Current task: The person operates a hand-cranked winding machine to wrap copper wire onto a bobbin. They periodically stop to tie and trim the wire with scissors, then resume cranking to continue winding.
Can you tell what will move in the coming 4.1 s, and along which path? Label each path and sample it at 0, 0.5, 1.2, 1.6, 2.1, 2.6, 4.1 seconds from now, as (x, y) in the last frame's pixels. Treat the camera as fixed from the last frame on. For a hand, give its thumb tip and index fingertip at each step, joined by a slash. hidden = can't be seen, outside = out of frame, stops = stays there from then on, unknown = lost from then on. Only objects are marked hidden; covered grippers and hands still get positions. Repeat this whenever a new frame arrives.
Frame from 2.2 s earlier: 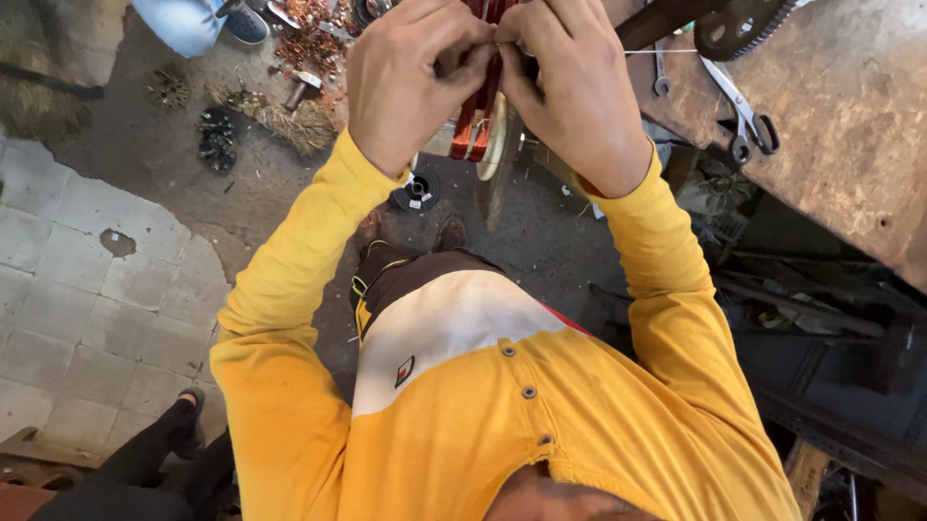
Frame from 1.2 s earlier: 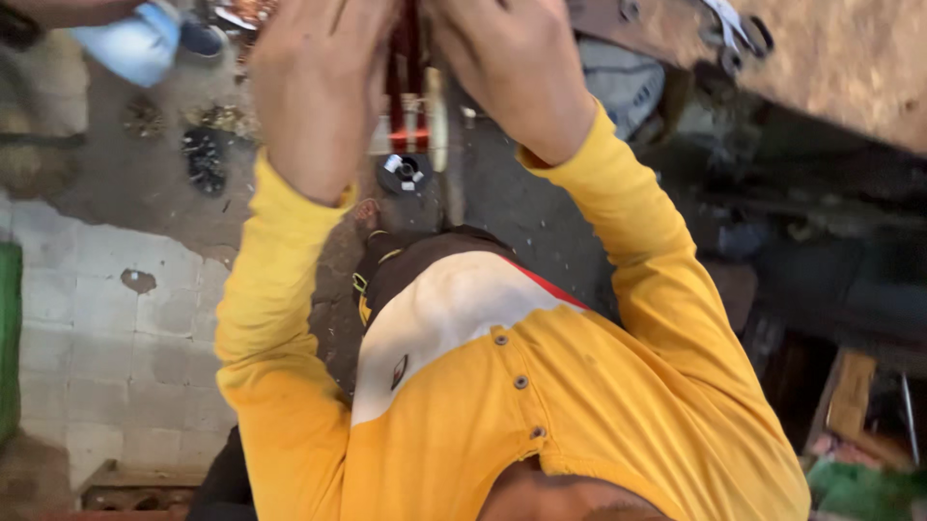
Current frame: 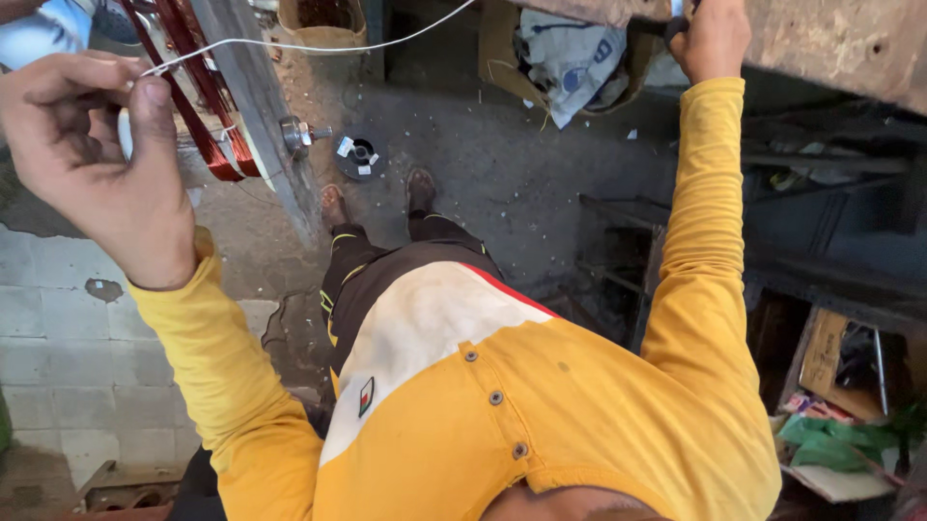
large black-handled scissors: (678, 14) (538, 179) (196, 270) (199, 246) (274, 262) (659, 210) outside
white tying string: (311, 48) (402, 62) (390, 98) (391, 100) (374, 100) (414, 87) outside
winding bobbin frame with copper wire coils: (203, 94) (203, 94) (203, 94) (203, 94) (203, 94) (203, 94) (258, 119)
left hand: (157, 111)/(110, 92) (184, 127)/(144, 129) (221, 157)/(182, 170) (227, 158)/(193, 183) (178, 147)/(137, 163) (558, 225)/(581, 208) (229, 80)/(240, 71)
right hand: (689, 38)/(702, 8) (541, 267)/(511, 225) (296, 316)/(299, 295) (261, 293)/(286, 279) (353, 346)/(331, 298) (555, 234)/(576, 184) outside

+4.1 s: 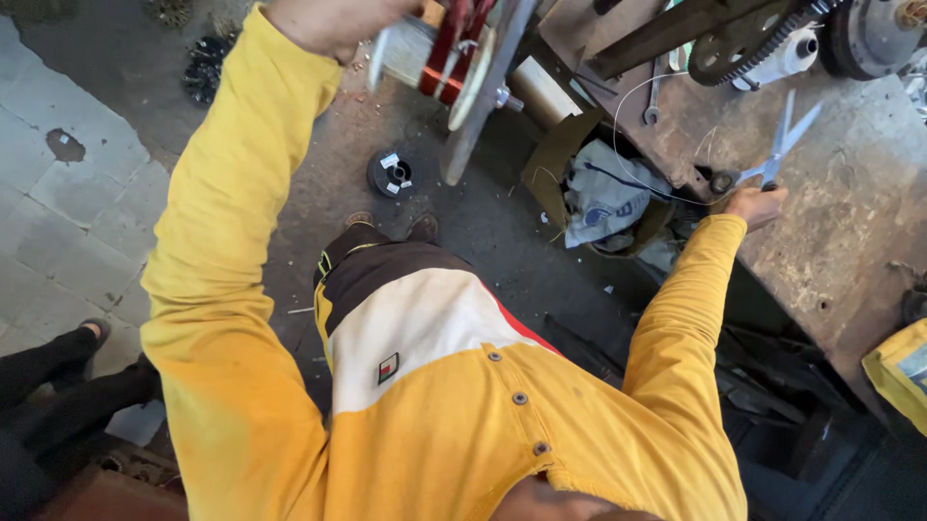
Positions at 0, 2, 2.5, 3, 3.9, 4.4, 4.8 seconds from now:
large black-handled scissors: (775, 156) hidden (781, 96) stops
winding bobbin frame with copper wire coils: (442, 43) hidden hidden outside outside outside outside
metal crank handle: hidden hidden (741, 32) (720, 39) (824, 28) outside (740, 35)
left hand: (448, 3)/(455, 4) outside outside (450, 20)/(453, 36) (448, 18)/(451, 31) (451, 42)/(453, 41) (449, 45)/(453, 57)

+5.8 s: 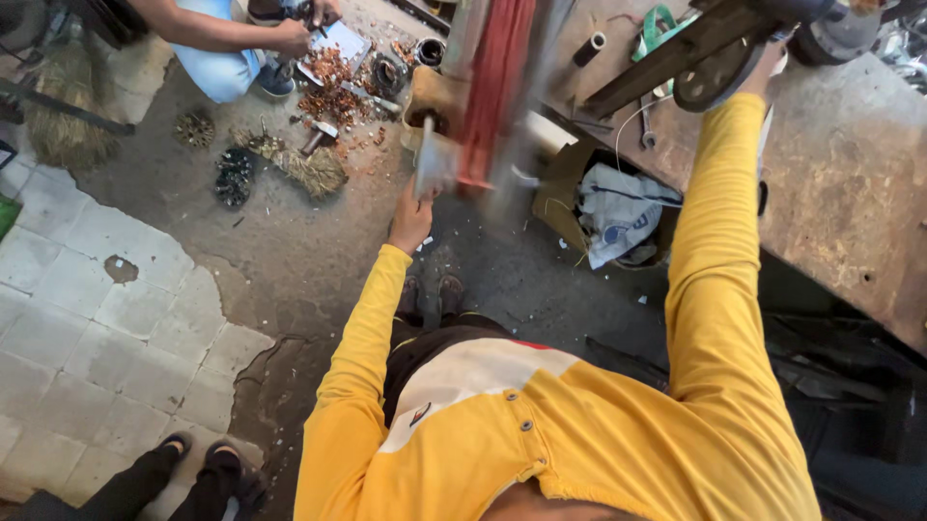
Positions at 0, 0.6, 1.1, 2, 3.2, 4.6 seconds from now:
winding bobbin frame with copper wire coils: (485, 94) (474, 97) hidden hidden (564, 49) (474, 89)
metal crank handle: (771, 46) (751, 125) (801, 24) hidden (753, 66) (682, 115)
right hand: (784, 7)/outside (777, 142)/(775, 133) (744, 27)/(746, 14) unknown

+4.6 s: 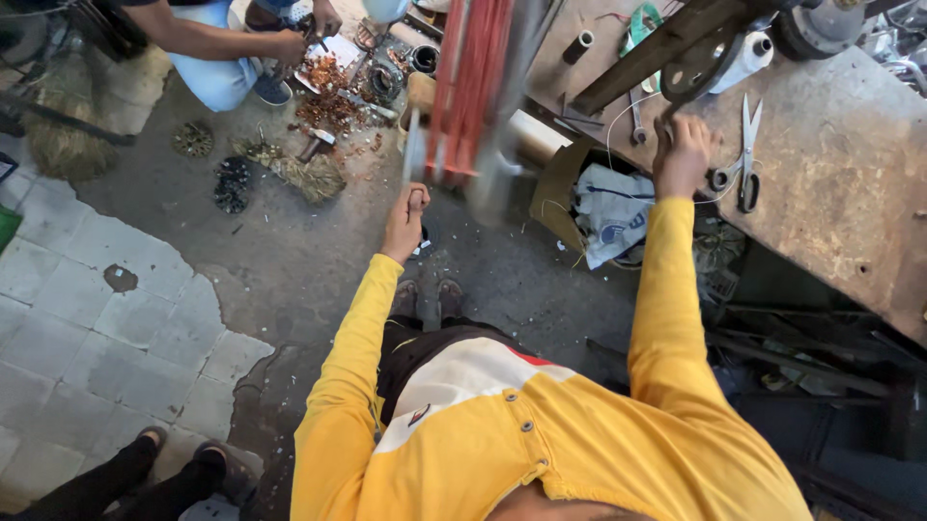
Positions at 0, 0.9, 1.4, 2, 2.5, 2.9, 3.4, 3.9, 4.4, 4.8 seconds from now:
winding bobbin frame with copper wire coils: (463, 94) hidden hidden (550, 47) (463, 81) (477, 84) (461, 90) (462, 68) (478, 44) (492, 23)
metal crank handle: (669, 116) (683, 123) (690, 127) (833, 4) (675, 108) (799, 60) (702, 92) (791, 84) (720, 80) (734, 122)

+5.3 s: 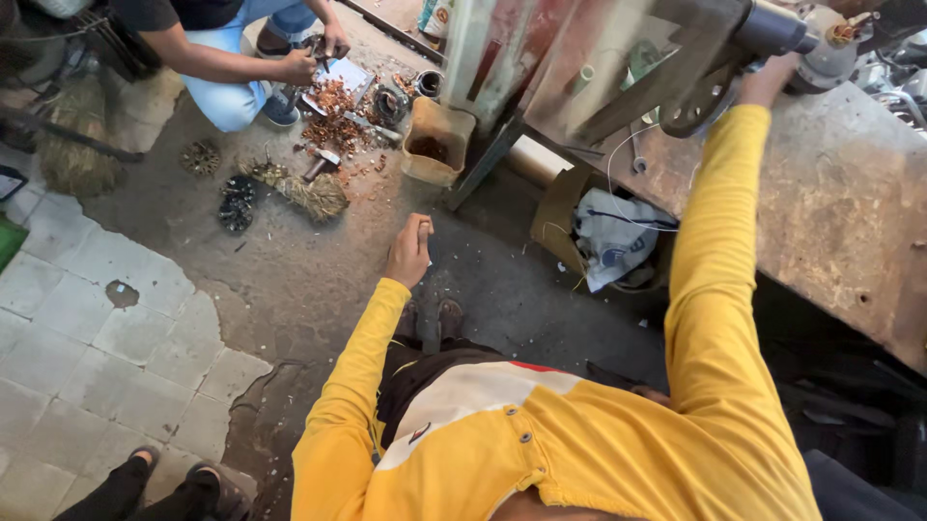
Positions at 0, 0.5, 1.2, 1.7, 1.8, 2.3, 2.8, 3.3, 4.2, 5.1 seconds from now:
winding bobbin frame with copper wire coils: (529, 58) (497, 93) (528, 74) (553, 60) (486, 107) (473, 85) (493, 89) (512, 93) (485, 118) (477, 111)
metal crank handle: (768, 68) (700, 156) (706, 116) (758, 135) (791, 98) (697, 127) (775, 129) (726, 98) (782, 76) (825, 57)
right hand: (735, 45)/(745, 17) (711, 184)/(709, 173) (679, 101)/(679, 86) (793, 149)/(796, 129) (827, 96)/(839, 72) (679, 106)/(682, 90) (810, 139)/(806, 128) (696, 83)/(700, 60) (780, 49)/(793, 9) (826, 46)/(843, 18)

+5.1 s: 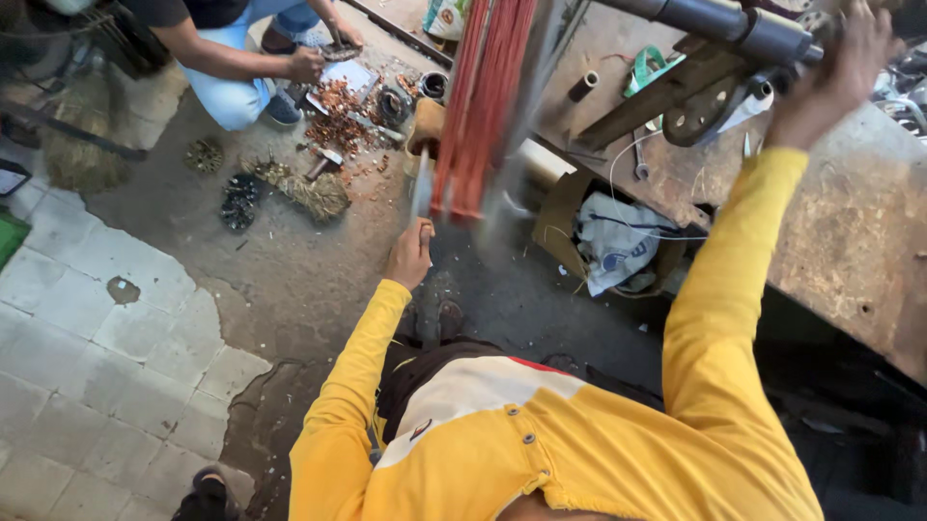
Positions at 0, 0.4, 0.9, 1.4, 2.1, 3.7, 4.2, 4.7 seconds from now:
winding bobbin frame with copper wire coils: (478, 109) (471, 101) (512, 91) (493, 57) (477, 70) (482, 85) (504, 94) (530, 104)
metal crank handle: (826, 58) (694, 128) (736, 156) (808, 59) (690, 139) (697, 155) (697, 155) hidden
left hand: (429, 225)/(429, 226) (429, 227)/(429, 229) (428, 224)/(429, 226) (430, 227)/(430, 229) (430, 226)/(431, 227) (433, 284)/(434, 283) (444, 304)/(440, 298) (401, 142)/(423, 126)
right hand: (827, 47)/(844, 19) (683, 104)/(689, 89) (749, 170)/(750, 156) (822, 64)/(833, 22) (667, 110)/(683, 99) (617, 197)/(630, 185) unknown

